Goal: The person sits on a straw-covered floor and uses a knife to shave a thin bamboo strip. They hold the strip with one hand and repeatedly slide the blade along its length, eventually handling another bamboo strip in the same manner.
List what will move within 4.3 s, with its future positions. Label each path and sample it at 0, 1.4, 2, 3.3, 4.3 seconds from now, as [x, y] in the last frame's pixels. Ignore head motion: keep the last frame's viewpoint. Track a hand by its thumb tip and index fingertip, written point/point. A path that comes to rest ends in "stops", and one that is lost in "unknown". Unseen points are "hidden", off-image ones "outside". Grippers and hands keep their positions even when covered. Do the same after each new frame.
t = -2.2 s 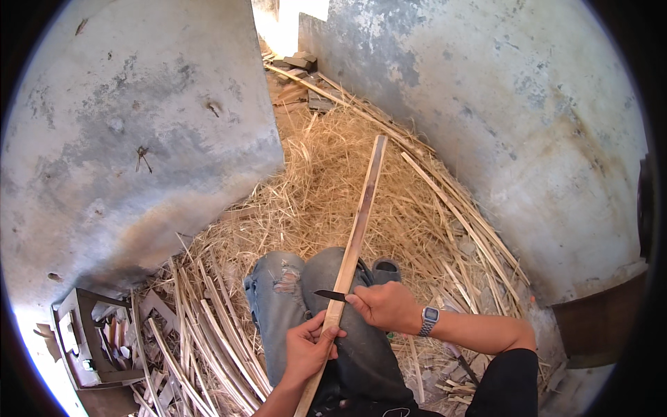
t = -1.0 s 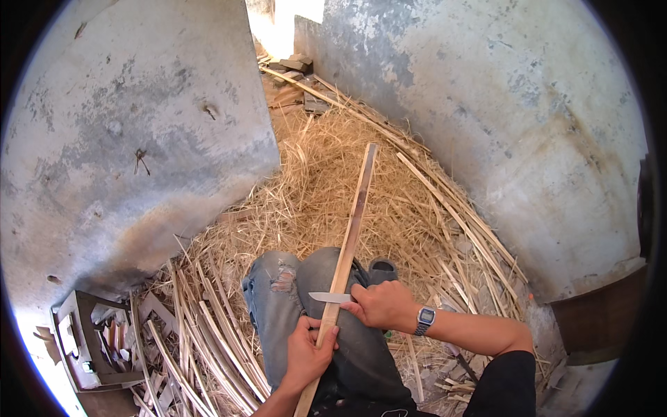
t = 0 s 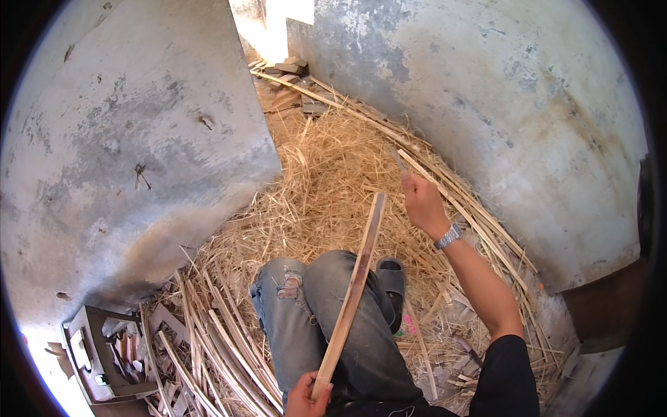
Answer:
long flat bamboo strip: [351, 300] [340, 313] [346, 289] [349, 285] [348, 267]
small knife with pink handle: [403, 169] [398, 179] [349, 309] [398, 189] [361, 231]
left hand: [328, 384]/[324, 380] [318, 395]/[313, 389] [341, 332]/[334, 325] [317, 366]/[307, 351] [316, 342]/[310, 331]
right hand: [400, 178]/[405, 196] [399, 183]/[410, 201] [348, 313]/[373, 310] [388, 195]/[406, 206] [370, 233]/[377, 245]

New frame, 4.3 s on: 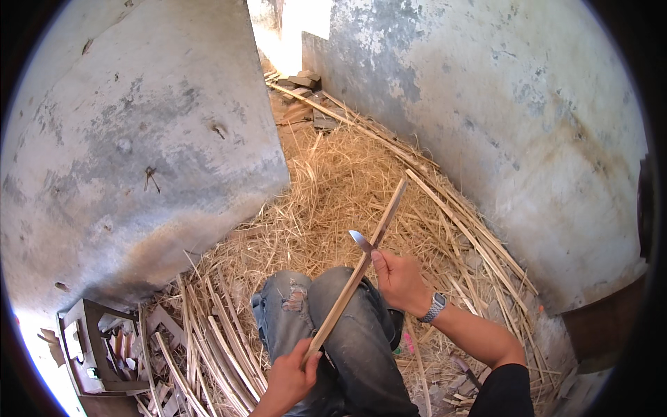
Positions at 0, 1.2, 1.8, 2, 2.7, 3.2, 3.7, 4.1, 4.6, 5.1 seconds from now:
long flat bamboo strip: [353, 284] [354, 277] [359, 279] [357, 283] [356, 278] [358, 277] [355, 276] [364, 296] [371, 334] [360, 327]
small knife with pink handle: [369, 249] [363, 293] [374, 259] [374, 259] [370, 267] [350, 316] [373, 268] [393, 294] [367, 343] [352, 349]
left hand: [317, 355]/[312, 344] [325, 352]/[322, 343] [326, 349]/[324, 343] [326, 351]/[325, 349] [332, 342]/[327, 346] [335, 336]/[327, 340] [333, 335]/[327, 343] [334, 356]/[331, 355] [323, 405]/[314, 379] [333, 405]/[321, 376]
right hand: [378, 251]/[384, 263] [372, 289]/[374, 298] [382, 262]/[386, 277] [380, 267]/[385, 280] [379, 270]/[383, 278] [362, 307]/[373, 312] [372, 289]/[380, 295] [377, 310]/[389, 298] [341, 362]/[353, 325] [340, 364]/[337, 343]

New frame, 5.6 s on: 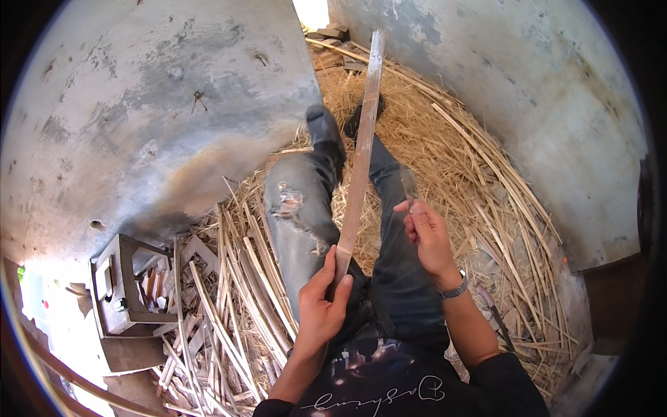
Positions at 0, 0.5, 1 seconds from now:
small knife with pink handle: [410, 196] [368, 226] [359, 218]
left hand: [348, 278]/[333, 252] [342, 252]/[335, 233] [344, 251]/[338, 233]
right hand: [415, 204]/[395, 213] [376, 227]/[379, 239] [357, 215]/[377, 223]

